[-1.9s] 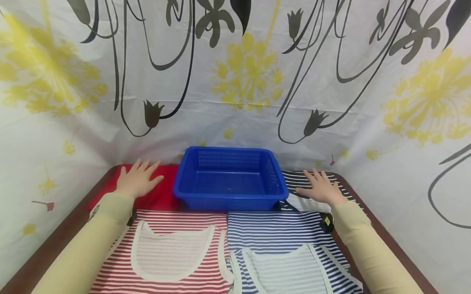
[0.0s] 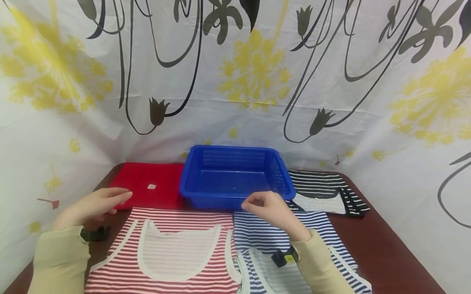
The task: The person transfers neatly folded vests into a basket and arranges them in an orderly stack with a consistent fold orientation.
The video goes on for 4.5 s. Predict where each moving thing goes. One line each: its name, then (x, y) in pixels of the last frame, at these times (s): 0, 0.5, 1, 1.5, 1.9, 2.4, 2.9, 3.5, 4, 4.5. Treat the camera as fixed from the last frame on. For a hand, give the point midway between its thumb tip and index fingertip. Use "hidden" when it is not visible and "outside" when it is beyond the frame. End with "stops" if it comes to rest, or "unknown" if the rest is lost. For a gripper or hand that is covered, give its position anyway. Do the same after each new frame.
left hand: (132, 195) (131, 231) (133, 233) (135, 237) (136, 237) (133, 236) (137, 233) (136, 235) (135, 234) (137, 229)
right hand: (246, 208) (235, 243) (235, 248) (232, 249) (233, 249) (229, 248) (221, 238) (221, 241) (222, 238) (219, 244)

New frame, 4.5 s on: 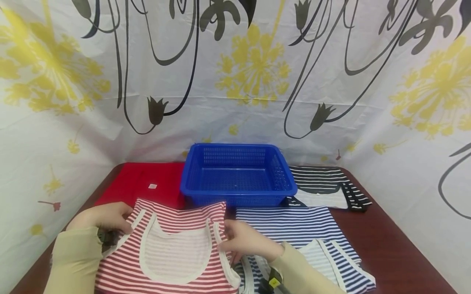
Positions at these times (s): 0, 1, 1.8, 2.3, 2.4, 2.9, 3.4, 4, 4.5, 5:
red and white striped vest: (175, 249) (173, 246) (174, 242) (175, 240) (177, 237) (190, 229) (204, 213) (221, 195) (233, 169) (238, 150)
left hand: (139, 229) (144, 222) (142, 214) (142, 214) (143, 213) (150, 203) (162, 193) (180, 176) (191, 151) (197, 132)
right hand: (221, 242) (217, 248) (219, 246) (222, 245) (223, 242) (239, 218) (253, 203) (273, 184) (286, 154) (290, 137)

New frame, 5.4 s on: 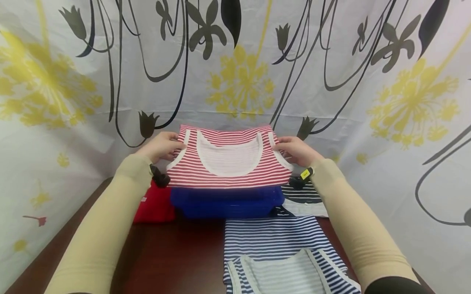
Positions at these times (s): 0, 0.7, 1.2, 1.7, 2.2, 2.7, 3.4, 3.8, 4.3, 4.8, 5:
red and white striped vest: (229, 158) (228, 165) (229, 170) (228, 175) (227, 179) (227, 181) (227, 184) (227, 186) (227, 187) stops
left hand: (190, 144) (191, 151) (193, 156) (195, 161) (197, 167) (195, 168) (197, 172) (199, 173) (200, 175) stops
right hand: (276, 146) (272, 153) (270, 158) (268, 164) (265, 167) (264, 169) (262, 172) (261, 172) (262, 173) (261, 176) (260, 178)

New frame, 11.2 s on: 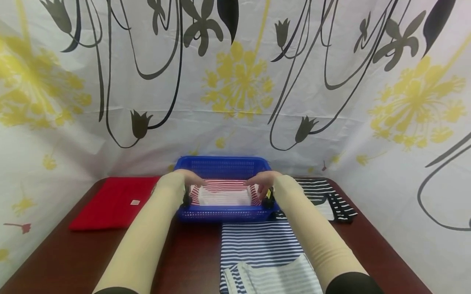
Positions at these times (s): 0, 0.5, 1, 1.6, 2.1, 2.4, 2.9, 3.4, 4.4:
left hand: (209, 185) (208, 184) (204, 168) (205, 214) (220, 235) (224, 236) (229, 241) (229, 233) (234, 247)
right hand: (252, 184) (252, 182) (265, 174) (303, 214) (317, 228) (321, 231) (324, 231) (323, 229) (318, 232)

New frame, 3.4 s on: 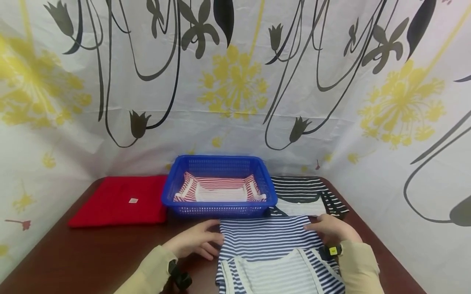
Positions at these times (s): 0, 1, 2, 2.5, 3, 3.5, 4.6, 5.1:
left hand: (225, 229) (230, 242) (238, 252) (237, 253) (238, 249) (239, 245) (243, 240) (242, 237)
right hand: (315, 225) (310, 227) (314, 243) (314, 243) (314, 238) (314, 233) (322, 226) (322, 223)

